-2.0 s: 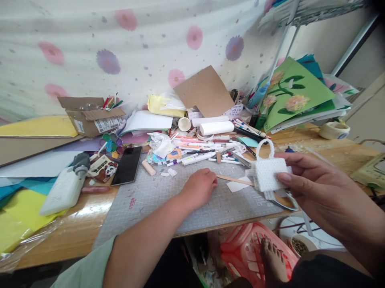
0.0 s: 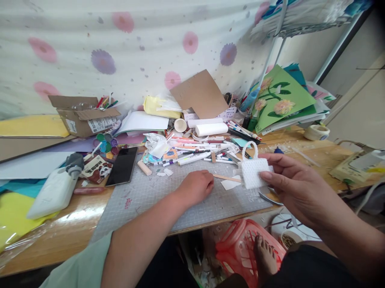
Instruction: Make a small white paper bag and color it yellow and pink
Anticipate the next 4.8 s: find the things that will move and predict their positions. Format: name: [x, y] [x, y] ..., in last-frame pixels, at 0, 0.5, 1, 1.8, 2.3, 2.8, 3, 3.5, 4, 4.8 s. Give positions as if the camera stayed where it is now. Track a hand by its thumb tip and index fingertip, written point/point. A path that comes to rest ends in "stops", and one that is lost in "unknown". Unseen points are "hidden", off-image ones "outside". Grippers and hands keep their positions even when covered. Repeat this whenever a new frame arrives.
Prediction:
small white paper bag: [255, 172] [257, 173] [253, 173] [254, 173] [261, 174] [268, 177] [270, 176] [266, 176] [266, 174] [271, 175]
left hand: [216, 186]/[212, 185] [215, 187]/[210, 186] [214, 184]/[211, 181] [208, 184]/[208, 185] [212, 186]/[210, 182] [211, 189]/[209, 184] [210, 188]/[207, 184] [216, 186]/[214, 182] [224, 203]/[223, 207] [247, 251]/[246, 220]
right hand: [261, 172]/[260, 159] [264, 173]/[262, 160] [258, 172]/[258, 159] [260, 172]/[259, 160] [269, 174]/[266, 162] [276, 176]/[271, 162] [279, 176]/[276, 162] [273, 176]/[269, 162] [276, 174]/[272, 160] [278, 174]/[276, 159]

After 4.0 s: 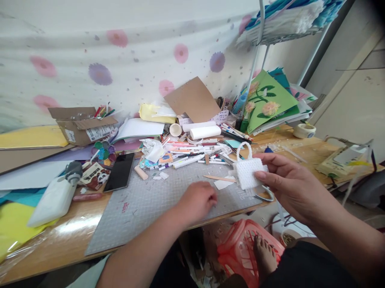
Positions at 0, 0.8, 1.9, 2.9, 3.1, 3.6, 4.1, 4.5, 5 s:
left hand: [218, 203]/[217, 207] [236, 246]/[237, 217] [194, 203]/[197, 194] [177, 199]/[194, 192] [178, 200]/[196, 192] [184, 200]/[201, 190] [182, 203]/[198, 192] [180, 200]/[197, 194] [180, 197]/[200, 192]

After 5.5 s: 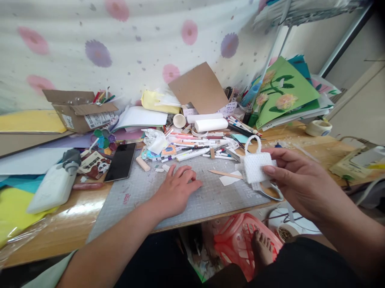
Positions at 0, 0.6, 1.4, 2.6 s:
small white paper bag: [257, 166] [257, 169] [259, 173] [251, 171]
left hand: [183, 189]/[200, 188] [183, 191]/[204, 186] [185, 190]/[197, 186] [193, 190]/[201, 189]
right hand: [263, 167]/[263, 154] [264, 170]/[263, 156] [264, 170]/[263, 158] [253, 170]/[253, 159]

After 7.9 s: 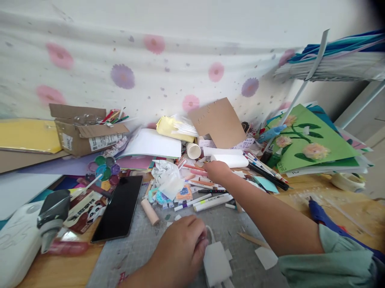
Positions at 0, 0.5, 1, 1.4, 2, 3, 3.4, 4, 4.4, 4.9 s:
pink marker: [195, 170] [252, 236] [215, 217] [206, 212] [202, 209] [208, 212] [208, 213] outside [252, 263] [256, 264]
blue hot glue gun: [330, 224] [330, 224] [345, 237] [352, 219] [347, 207] [350, 209] [350, 208] [354, 212] stops
left hand: [201, 242]/[203, 246] [228, 265]/[221, 232] [205, 228]/[198, 233] [203, 223]/[193, 228] [200, 219]/[191, 228] [204, 224]/[196, 228] [203, 225]/[197, 222] outside [235, 284]/outside [228, 278]/[208, 287]
right hand: [203, 175]/[204, 170] [227, 240]/[231, 239] [364, 254]/[340, 234] [345, 220]/[340, 211] [345, 223]/[338, 215] [357, 224]/[355, 216] [364, 226]/[364, 219] outside/[240, 263] [242, 255]/[237, 262] [245, 253]/[248, 262]

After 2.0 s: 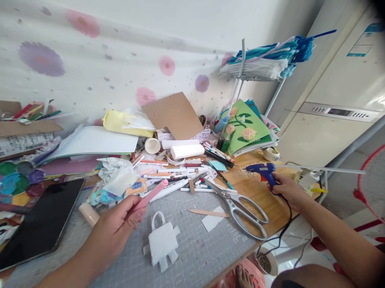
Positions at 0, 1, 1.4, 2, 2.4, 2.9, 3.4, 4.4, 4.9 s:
pink marker: [149, 198] [156, 199] [157, 200] [190, 246] [185, 229] [185, 228] [190, 227] [186, 236] [187, 237]
left hand: [145, 207]/[138, 219] [149, 211]/[143, 218] [149, 212]/[146, 212] [174, 262]/[172, 257] [168, 252]/[157, 265] [159, 248]/[145, 266] [153, 276]/[156, 260] outside/[161, 262] outside/[161, 261]
right hand: [266, 183]/[263, 179] [275, 182]/[274, 178] [277, 183]/[278, 178] [184, 283]/[171, 231] [174, 224]/[173, 233] [176, 222]/[180, 229] [172, 231]/[177, 230] [171, 238]/[174, 243] [171, 237]/[174, 243]

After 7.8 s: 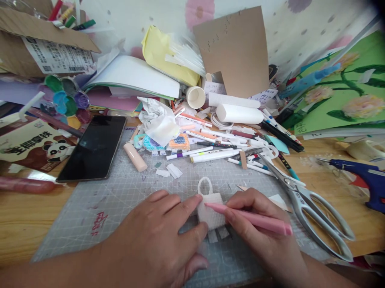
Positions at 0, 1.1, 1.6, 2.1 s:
pink marker: [250, 218] [257, 227] [265, 219] [261, 210]
right hand: [226, 210]/[230, 219] [233, 218]/[239, 230] [241, 208]/[250, 224] [241, 200]/[244, 213]

